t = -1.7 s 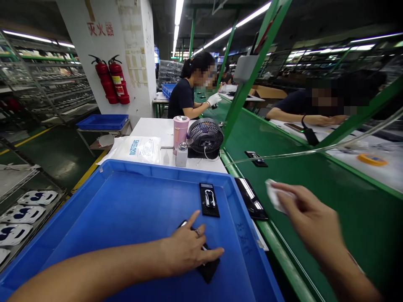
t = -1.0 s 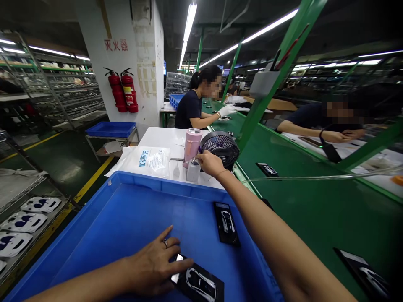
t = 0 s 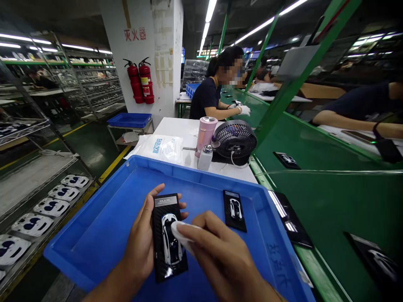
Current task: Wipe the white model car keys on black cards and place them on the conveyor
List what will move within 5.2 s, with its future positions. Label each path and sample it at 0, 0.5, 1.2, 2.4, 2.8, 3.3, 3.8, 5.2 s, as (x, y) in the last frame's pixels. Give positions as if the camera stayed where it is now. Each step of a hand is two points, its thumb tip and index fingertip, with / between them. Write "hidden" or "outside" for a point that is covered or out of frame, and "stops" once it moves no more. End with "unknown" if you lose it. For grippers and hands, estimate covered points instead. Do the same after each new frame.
white model car on black base: (169, 237) (175, 239) (171, 236) (180, 257) (181, 275) (174, 282) (175, 275) (177, 231)
white wiping cloth: (180, 232) (185, 243) (200, 234) (195, 232) (201, 227) (195, 236) (207, 236) (210, 269)
left hand: (155, 196)/(164, 186) (156, 197)/(165, 186) (156, 196)/(163, 187) (171, 203)/(182, 199) (186, 216)/(201, 222) (184, 220)/(200, 240) (182, 218)/(197, 237) (168, 211)/(171, 213)
right hand: (195, 244)/(176, 227) (200, 255)/(180, 243) (214, 246)/(197, 231) (209, 240)/(191, 226) (215, 234)/(194, 223) (207, 243)/(189, 241) (210, 239)/(193, 233) (198, 244)/(197, 253)

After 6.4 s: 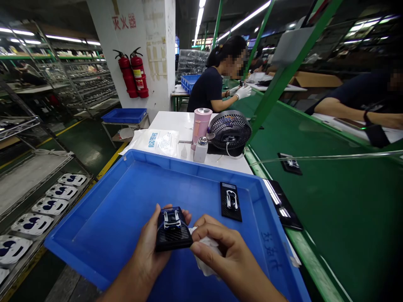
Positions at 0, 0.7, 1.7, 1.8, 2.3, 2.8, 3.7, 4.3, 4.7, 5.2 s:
white model car on black base: (173, 226) (166, 214) (157, 220) (155, 221) (157, 221) (168, 233) (374, 257) stops
white model car on black base: (230, 201) (230, 201) (230, 201) (230, 201) (230, 201) (230, 201) (230, 201) (232, 200) (177, 219) (165, 221)
white wiping cloth: (205, 254) (203, 250) (184, 230) (182, 232) (180, 232) (201, 272) outside (258, 235) (195, 216) (168, 225)
left hand: (165, 205)/(172, 207) (145, 193)/(148, 192) (153, 195)/(162, 195) (154, 196)/(163, 195) (159, 199)/(170, 199) (149, 197)/(156, 190) (156, 201)/(162, 195) (163, 208)/(168, 209) (165, 211)/(182, 203) (152, 205)/(170, 204)
right hand: (190, 243)/(192, 249) (192, 226)/(188, 238) (194, 242)/(177, 224) (192, 244)/(175, 225) (188, 245)/(173, 226) (191, 238)/(186, 249) outside/(369, 254) (234, 204)/(244, 210) (191, 234)/(193, 228) (184, 235)/(169, 218)

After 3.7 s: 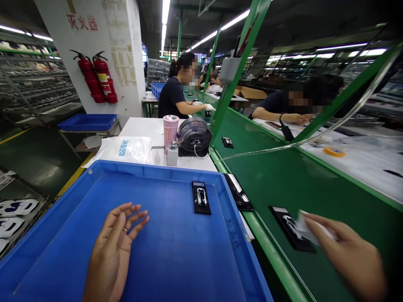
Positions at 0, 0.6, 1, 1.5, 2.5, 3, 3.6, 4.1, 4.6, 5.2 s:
white model car on black base: (201, 197) (200, 196) (148, 226) (135, 232) (137, 232) (139, 236) (136, 240) (144, 253) (132, 273) (131, 265)
white wiping cloth: (307, 226) (218, 222) (166, 219) (136, 235) (145, 249) (149, 242) (153, 241) (150, 232) (166, 238) (175, 220)
left hand: (125, 212)/(132, 205) (133, 219)/(138, 218) (136, 221)/(154, 208) (121, 218)/(142, 212) (125, 213)/(152, 214) (129, 215)/(157, 216) (134, 222)/(141, 209) (143, 224)/(160, 234) (140, 232)/(163, 250) (134, 228)/(157, 244)
right hand: (302, 216)/(286, 216) (202, 200)/(211, 203) (163, 238)/(165, 231) (153, 240)/(135, 228) (156, 254)/(136, 251) (160, 249)/(142, 238) (161, 253)/(145, 243) (164, 235)/(146, 233) (174, 234)/(155, 235) (187, 228)/(167, 220)

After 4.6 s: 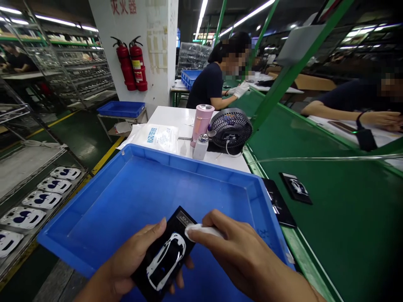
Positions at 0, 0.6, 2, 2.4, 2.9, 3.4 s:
white model car on black base: (166, 256) (164, 248) (170, 220) (170, 219) (169, 215) (165, 213)
white wiping cloth: (198, 232) (212, 217) (196, 249) (196, 249) (204, 226) (212, 230)
left hand: (171, 219)/(193, 242) (165, 213)/(187, 234) (164, 204)/(180, 211) (165, 203)/(181, 210) (159, 201)/(169, 204) (156, 202)/(163, 202)
right hand: (208, 231)/(187, 226) (224, 228)/(203, 214) (205, 247)/(188, 231) (205, 249)/(189, 233) (211, 229)/(195, 211) (210, 221)/(199, 213)

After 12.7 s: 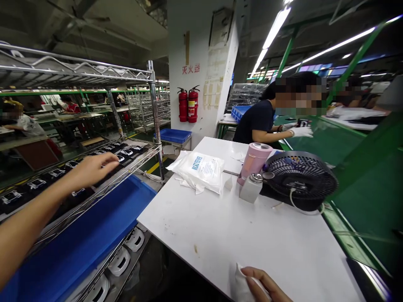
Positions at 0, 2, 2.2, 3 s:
white wiping cloth: hidden (268, 178) (260, 177) (260, 179)

